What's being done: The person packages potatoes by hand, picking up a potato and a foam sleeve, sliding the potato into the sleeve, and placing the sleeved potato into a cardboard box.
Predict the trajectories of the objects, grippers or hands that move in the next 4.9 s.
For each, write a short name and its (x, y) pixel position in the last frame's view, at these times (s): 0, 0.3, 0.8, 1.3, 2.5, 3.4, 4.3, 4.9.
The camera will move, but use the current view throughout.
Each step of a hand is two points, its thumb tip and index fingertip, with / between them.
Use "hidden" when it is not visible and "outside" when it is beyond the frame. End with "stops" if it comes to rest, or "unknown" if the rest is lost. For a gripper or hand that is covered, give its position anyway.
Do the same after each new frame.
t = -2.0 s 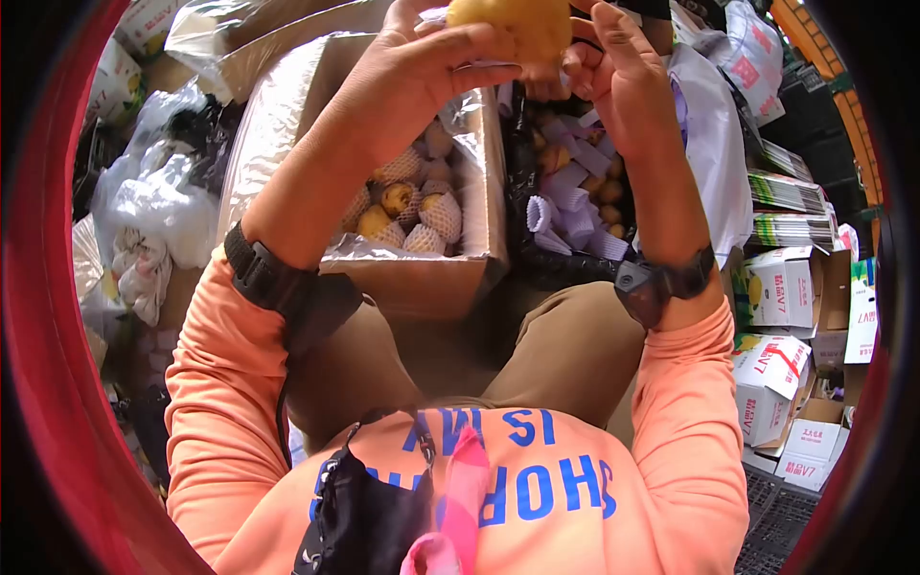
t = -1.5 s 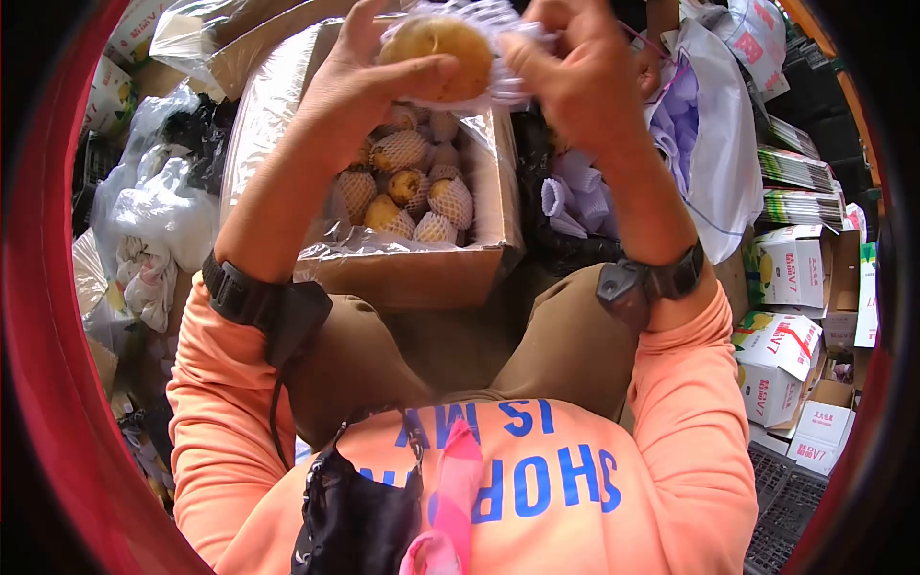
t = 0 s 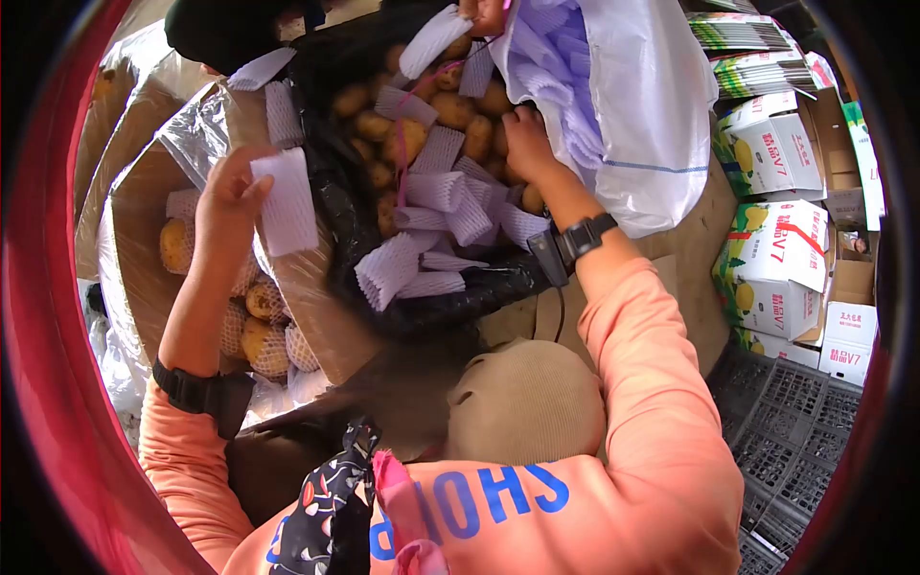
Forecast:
yellow potato: hidden hidden (307, 154) (86, 378) hidden hidden hidden hidden
lilac foam sleeve: (286, 201) (275, 201) (145, 166) (95, 364) hidden hidden hidden hidden
yellow potato: hidden hidden hidden hidden hidden (442, 141) (90, 339) (125, 405)
lilac foam sleeve: hidden hidden hidden hidden (394, 208) (366, 191) (125, 379) (88, 375)
left hand: (277, 186)/(273, 152) (255, 189)/(243, 175) (154, 189)/(132, 144) (59, 422)/(57, 353) (331, 230)/(318, 174) (346, 200)/(330, 183) (80, 382)/(89, 327) (89, 442)/(85, 345)
right hand: (504, 143)/(497, 124) (498, 152)/(501, 124) (326, 127)/(313, 125) (75, 338)/(84, 315) (414, 217)/(414, 196) (460, 122)/(456, 111) (61, 331)/(97, 280) (99, 397)/(87, 305)

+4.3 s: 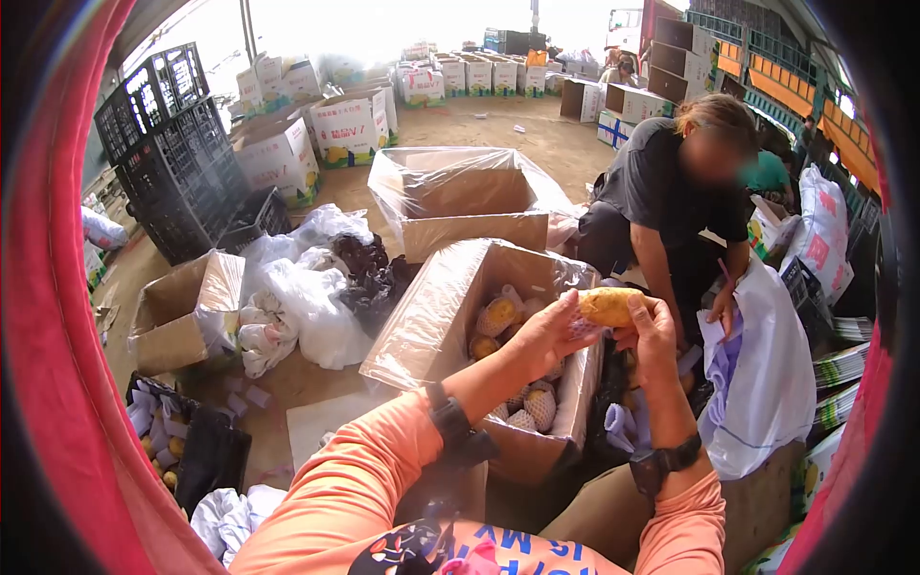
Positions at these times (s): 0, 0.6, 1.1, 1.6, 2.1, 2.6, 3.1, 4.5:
yellow potato: (609, 306) (614, 332) (524, 338) hidden hidden hidden hidden hidden
lilac foam sleeve: (586, 328) (621, 313) (526, 344) hidden hidden hidden hidden hidden
yellow potato: hidden hidden hidden hidden hidden hidden (610, 294) (463, 399)
lilac foam sleeve: hidden hidden hidden (644, 427) (631, 386) (633, 390) hidden hidden
left hand: (578, 302)/(584, 298) (601, 317)/(606, 304) (522, 335)/(527, 311) (527, 332)/(530, 326) (628, 386)/(633, 368) (629, 386)/(628, 376) (614, 288)/(608, 262) (466, 387)/(471, 381)
right hand: (633, 297)/(630, 303) (638, 323)/(632, 304) (701, 363)/(696, 361) (659, 416)/(663, 410) (651, 384)/(649, 386) (673, 393)/(684, 373) (632, 280)/(619, 278) (654, 430)/(660, 421)

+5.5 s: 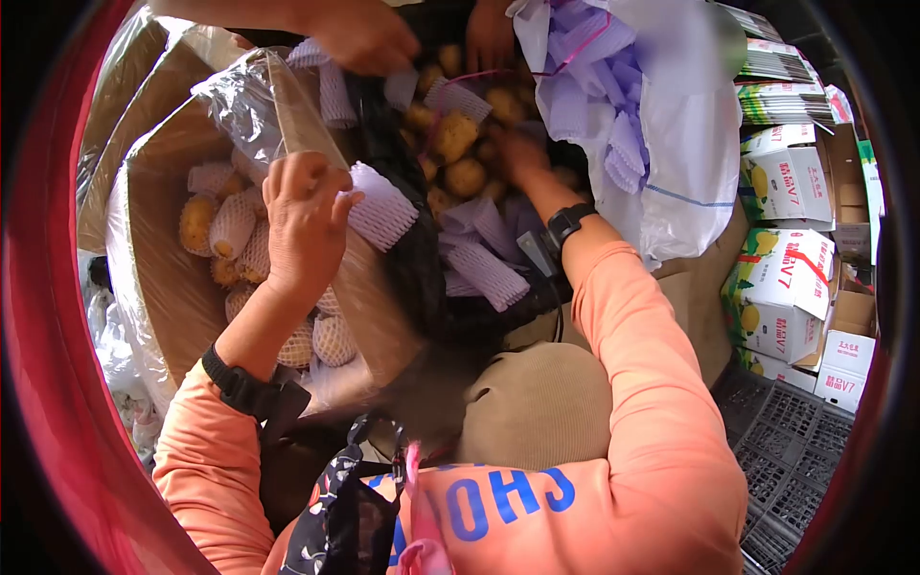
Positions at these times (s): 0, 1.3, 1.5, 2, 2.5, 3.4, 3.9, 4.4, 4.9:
yellow potato: hidden hidden hidden hidden hidden hidden (157, 565) (243, 379) (258, 378)
lilac foam sleeve: (377, 206) (103, 379) (282, 544) (335, 304) (230, 373) (184, 510) outside (243, 379) (258, 378)
left hand: (347, 191)/(337, 181) (103, 307)/(102, 248) (316, 392)/(319, 291) (333, 271)/(331, 223) (272, 320)/(262, 264) (139, 492)/(127, 330) (97, 490)/(65, 326) (233, 356)/(244, 339) (260, 348)/(264, 327)
right hand: (492, 156)/(496, 134) (510, 174)/(502, 146) (561, 188)/(554, 173) (567, 222)/(565, 199) (544, 257)/(540, 233) (155, 383)/(99, 195) (162, 388)/(111, 284) (358, 328)/(332, 279) (521, 259)/(519, 236)

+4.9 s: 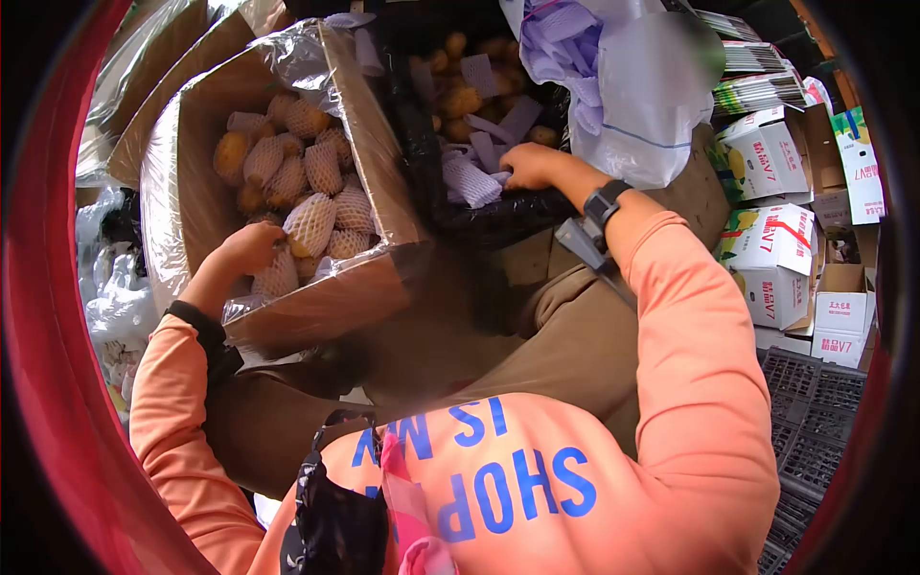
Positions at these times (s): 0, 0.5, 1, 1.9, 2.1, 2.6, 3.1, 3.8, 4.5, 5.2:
yellow potato: (273, 270) (260, 268) (247, 265) stops
lilac foam sleeve: (273, 270) (260, 268) (247, 265) stops
yellow potato: hidden hidden hidden hidden hidden hidden hidden hidden (380, 101) (327, 131)
lilac foam sleeve: (493, 175) (424, 106) (406, 198) (347, 250) (362, 241) (376, 227) (379, 211) (401, 156) (330, 84) (347, 98)
left hand: (276, 255)/(283, 239) (441, 118)/(449, 54) (379, 184)/(361, 179) (363, 214)/(369, 184) (380, 196)/(383, 170) (406, 194)/(409, 175) (381, 189)/(391, 152) (377, 150)/(349, 153) (336, 132)/(331, 73) (331, 147)/(260, 74)
right hand: (510, 183)/(508, 168) (459, 87)/(441, 79) (533, 149)/(525, 136) unknown

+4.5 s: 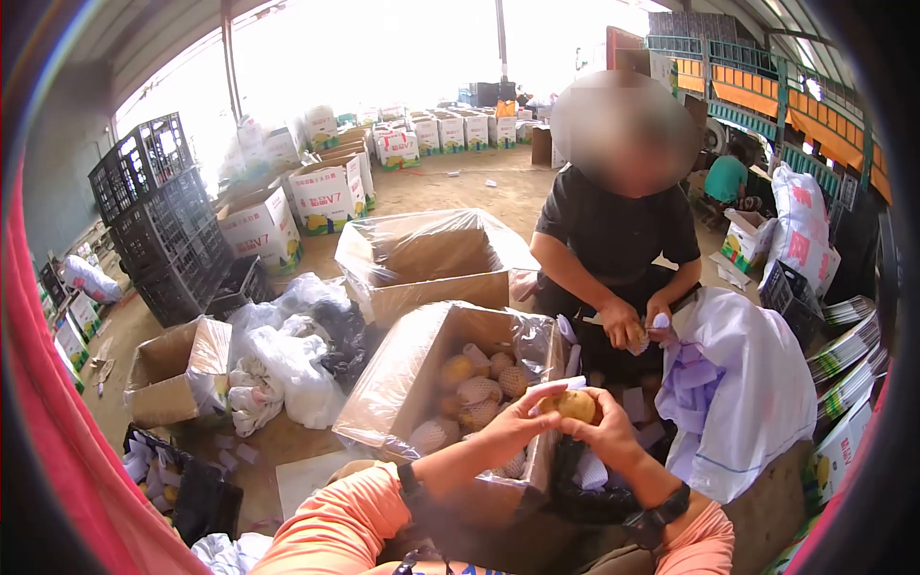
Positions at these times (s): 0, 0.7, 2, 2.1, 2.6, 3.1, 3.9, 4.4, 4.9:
yellow potato: (574, 407) (544, 408) hidden hidden (508, 466) stops
lilac foam sleeve: (558, 388) (561, 399) hidden hidden (507, 470) stops
long yellow potato: hidden hidden hidden hidden hidden hidden (560, 382) (511, 400) (452, 452)
lilac foam sleeve: hidden hidden (599, 438) (593, 436) (532, 428) (526, 417) (573, 403) (520, 405) (451, 455)
left hand: (557, 415)/(563, 385) (547, 418)/(535, 366) (598, 439)/(603, 406) (591, 437)/(595, 406) (522, 421)/(513, 410) (515, 411)/(519, 393) (540, 385)/(555, 375) (507, 417)/(512, 382) (450, 449)/(466, 438)
right hand: (564, 423)/(577, 393) (580, 411)/(591, 372) (613, 429)/(613, 417) (622, 407)/(616, 413) (614, 478)/(616, 471) (621, 475)/(626, 464) (598, 387)/(591, 383) (558, 419)/(562, 380) (597, 469)/(606, 460)

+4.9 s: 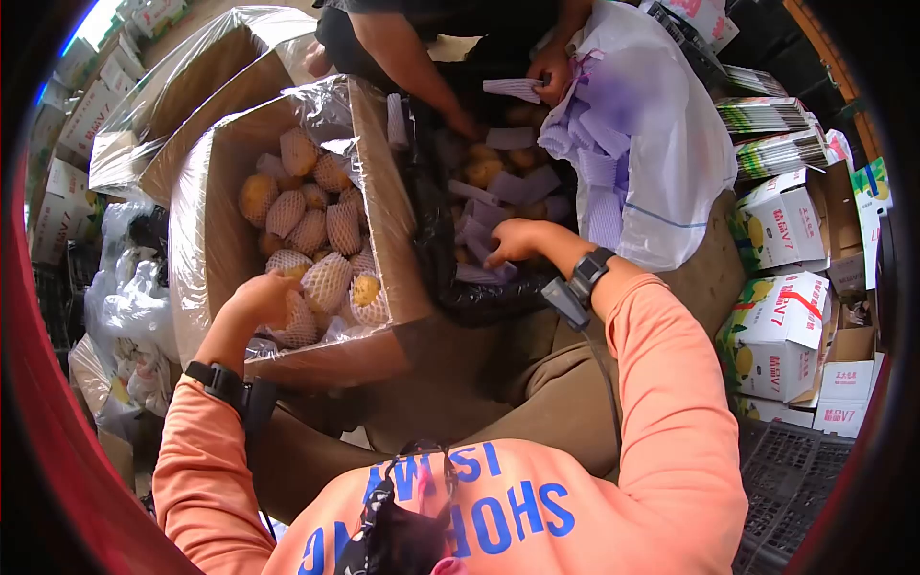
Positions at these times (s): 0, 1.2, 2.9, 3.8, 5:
yellow potato: hidden (508, 187) (355, 226) hidden (357, 231)
lilac foam sleeve: (486, 252) (322, 227) (357, 239) hidden (359, 238)
lilac foam sleeve: hidden hidden (502, 230) (390, 235) (289, 197)
left hand: (287, 316)/(299, 288) (318, 223)/(314, 203) (344, 227)/(350, 207) (366, 233)/(357, 219) (221, 249)/(232, 152)
right hand: (487, 251)/(495, 233) (516, 206)/(523, 170) (512, 225)/(516, 221) (520, 260)/(521, 252) (288, 193)/(277, 136)

